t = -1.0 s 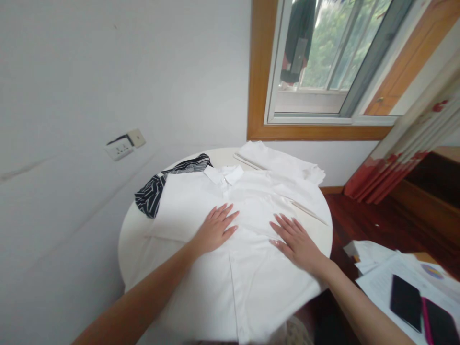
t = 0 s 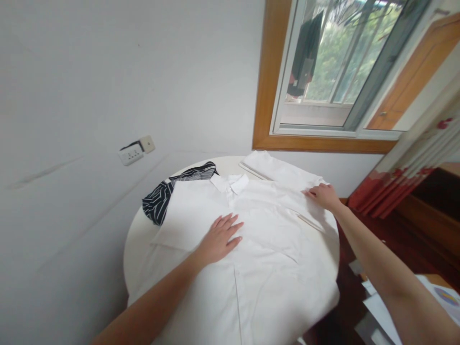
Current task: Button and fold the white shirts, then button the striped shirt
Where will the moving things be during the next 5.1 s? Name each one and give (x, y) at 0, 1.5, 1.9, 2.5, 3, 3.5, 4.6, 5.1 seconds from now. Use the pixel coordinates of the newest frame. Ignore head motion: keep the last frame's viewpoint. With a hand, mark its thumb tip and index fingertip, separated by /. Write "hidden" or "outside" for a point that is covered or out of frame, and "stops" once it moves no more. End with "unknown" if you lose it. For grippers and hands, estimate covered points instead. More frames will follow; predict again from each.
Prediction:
white collared shirt: (237, 254) (238, 256) (237, 259) (234, 259) (237, 260) (234, 270) (234, 263) (234, 261)
left hand: (240, 239)/(245, 224) (208, 209)/(213, 205) (204, 207)/(209, 203) (205, 208)/(209, 203) (204, 209)/(209, 205) (205, 226)/(210, 220) (181, 289)/(168, 301) (149, 297)/(156, 287)
right hand: (305, 192)/(311, 197) (288, 205)/(290, 212) (271, 213)/(274, 220) (254, 216)/(259, 220) (278, 214)/(279, 217) (216, 246)/(222, 245) (239, 217)/(232, 216) (236, 223)/(234, 215)

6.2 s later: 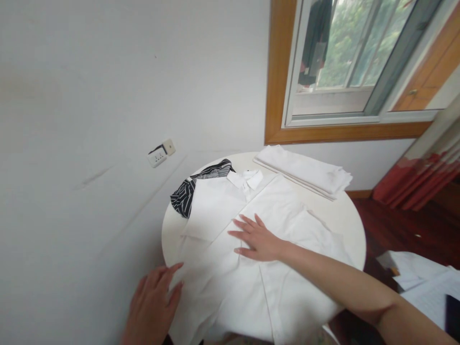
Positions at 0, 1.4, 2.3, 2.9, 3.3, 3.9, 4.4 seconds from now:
left hand: (183, 278)/(185, 265) (217, 259)/(215, 244) (200, 266)/(192, 278) stops
right hand: (237, 255)/(230, 234) (313, 207)/(308, 199) (285, 189)/(280, 188) (279, 172)/(279, 175) (265, 183)/(264, 182) (256, 223)/(250, 210) (274, 189)/(276, 181)

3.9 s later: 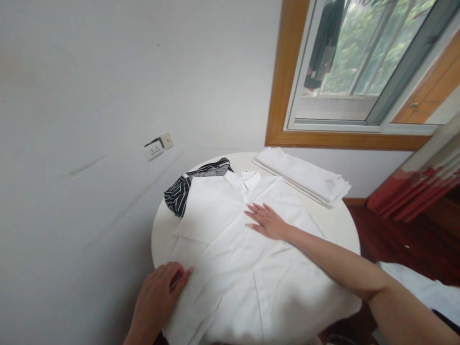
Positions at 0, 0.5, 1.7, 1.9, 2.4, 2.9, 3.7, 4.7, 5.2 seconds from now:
left hand: (191, 271)/(180, 282) (191, 272)/(181, 280) (188, 273)/(181, 280) (205, 271)/(207, 257) (213, 276)/(222, 254) (207, 294)/(219, 266) (196, 321)/(208, 290) (222, 282)/(235, 261) (221, 283)/(234, 260)
right hand: (251, 228)/(245, 213) (272, 192)/(274, 184) (228, 281)/(217, 253) (233, 243)/(222, 235) (236, 258)/(227, 253) (242, 241)/(231, 243) (247, 250)/(240, 230) (271, 193)/(273, 184) (259, 207)/(259, 196)

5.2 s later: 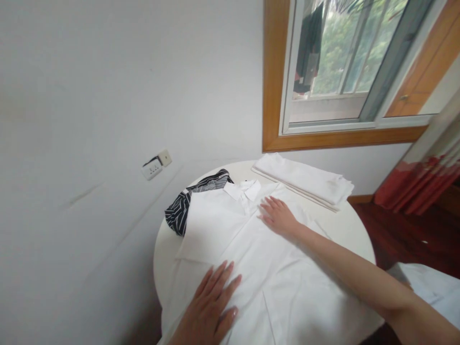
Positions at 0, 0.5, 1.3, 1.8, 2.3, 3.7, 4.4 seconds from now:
white collared shirt: (259, 266) (258, 265) (259, 264) (256, 258) (258, 262) (259, 249) (260, 251)
left hand: (230, 306)/(242, 279) (231, 306)/(242, 280) (220, 255)/(227, 245) (209, 196)/(210, 188) (208, 195)/(205, 193) (193, 236)/(201, 230) (184, 222)/(191, 222)
right hand: (263, 217)/(262, 205) (267, 226)/(265, 213) (282, 206)/(278, 198) (275, 193)/(271, 183) (283, 187)/(280, 184) (304, 206)/(296, 203) (304, 190)/(300, 189)

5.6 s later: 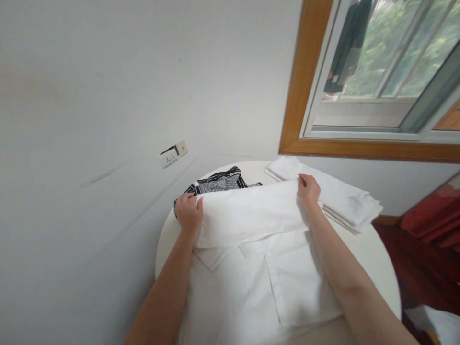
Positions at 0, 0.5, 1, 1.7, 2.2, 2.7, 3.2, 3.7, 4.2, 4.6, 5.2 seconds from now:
left hand: (201, 198)/(199, 200) (202, 200)/(200, 199) (244, 215)/(245, 204) (256, 208)/(255, 198) (253, 211)/(253, 200) (255, 226)/(258, 220) (254, 237)/(252, 240) (250, 240)/(243, 244) (251, 242)/(241, 243) (254, 248)/(242, 244) (263, 245)/(265, 236)
right hand: (301, 179)/(298, 175) (297, 187)/(293, 185) (256, 202)/(256, 194) (265, 200)/(269, 191) (286, 203)/(284, 196) (277, 225)/(271, 216) (280, 233)/(276, 232) (278, 236)/(286, 237) (283, 233)/(287, 236) (284, 244)/(288, 234) (278, 230)/(278, 225)

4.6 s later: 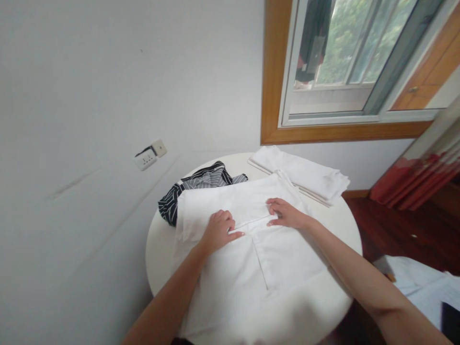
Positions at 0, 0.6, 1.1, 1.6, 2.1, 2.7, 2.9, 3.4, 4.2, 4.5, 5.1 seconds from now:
white collared shirt: (249, 244) (248, 243) (249, 244) (250, 243) (248, 244) (249, 245) (249, 245) (248, 237) (241, 209) stops
left hand: (242, 234)/(231, 232) (250, 229)/(251, 221) (242, 229)/(247, 215) (242, 230)/(247, 217) (209, 201)/(206, 191) (227, 256)/(228, 246) (245, 329)/(241, 292) (227, 304)/(240, 287) (180, 209)/(177, 209) (187, 215)/(181, 216) (240, 217)/(241, 210)
right hand: (269, 226)/(272, 217) (263, 215)/(263, 210) (270, 210)/(266, 201) (267, 210)/(263, 199) (263, 190)/(264, 182) (280, 233)/(268, 222) (299, 299)/(272, 266) (302, 270)/(279, 256) (293, 184)/(294, 184) (286, 190)/(288, 189) (254, 207)/(254, 205)

